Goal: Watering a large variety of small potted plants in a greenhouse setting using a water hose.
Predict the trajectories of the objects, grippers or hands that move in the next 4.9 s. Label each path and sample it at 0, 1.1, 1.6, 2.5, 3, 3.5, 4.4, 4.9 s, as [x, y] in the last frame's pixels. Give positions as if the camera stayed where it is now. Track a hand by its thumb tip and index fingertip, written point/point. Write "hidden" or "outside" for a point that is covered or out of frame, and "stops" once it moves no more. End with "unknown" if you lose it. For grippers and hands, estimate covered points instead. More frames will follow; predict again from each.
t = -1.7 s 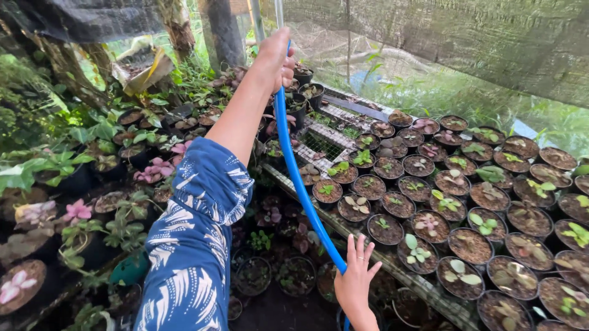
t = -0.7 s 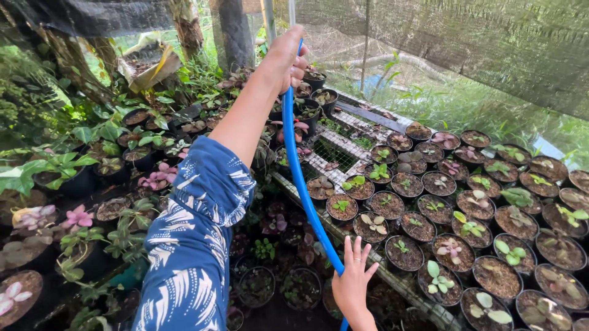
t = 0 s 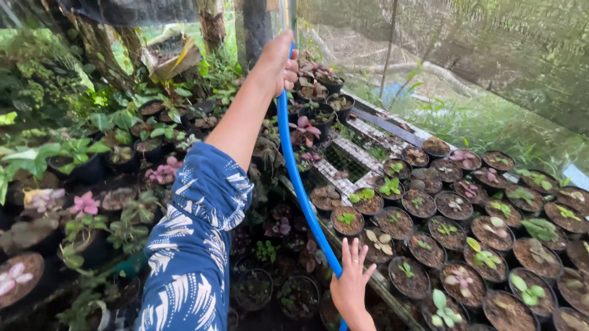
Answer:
blue water hose: [295, 180] [251, 144] [250, 145] [240, 143] stops
left hand: [289, 31]/[294, 54] [253, 15]/[256, 34] [243, 16]/[248, 36] [230, 17]/[234, 35] stops
right hand: [339, 274]/[347, 241] [292, 235]/[301, 203] [291, 236]/[301, 205] [285, 234]/[294, 202] stops

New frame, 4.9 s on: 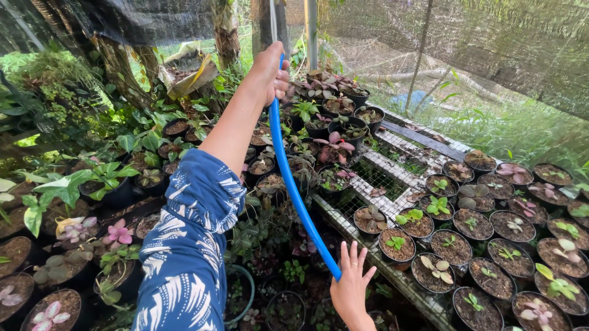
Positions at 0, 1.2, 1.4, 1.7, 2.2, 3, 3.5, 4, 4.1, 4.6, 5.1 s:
blue water hose: [289, 181] [285, 182] [285, 183] [285, 183] [283, 183] [282, 183] [278, 184] [275, 183] stops
left hand: [282, 47]/[285, 64] [274, 49]/[276, 65] [275, 49]/[278, 65] [277, 51]/[279, 65] [275, 53]/[276, 67] [275, 53]/[276, 67] [261, 52]/[264, 67] [257, 49]/[260, 64] stops
right hand: [338, 277]/[345, 241] [335, 278]/[341, 240] [335, 278]/[341, 241] [335, 278]/[342, 240] [335, 278]/[340, 241] [334, 278]/[339, 241] [330, 276]/[335, 240] [327, 275]/[332, 239] stops

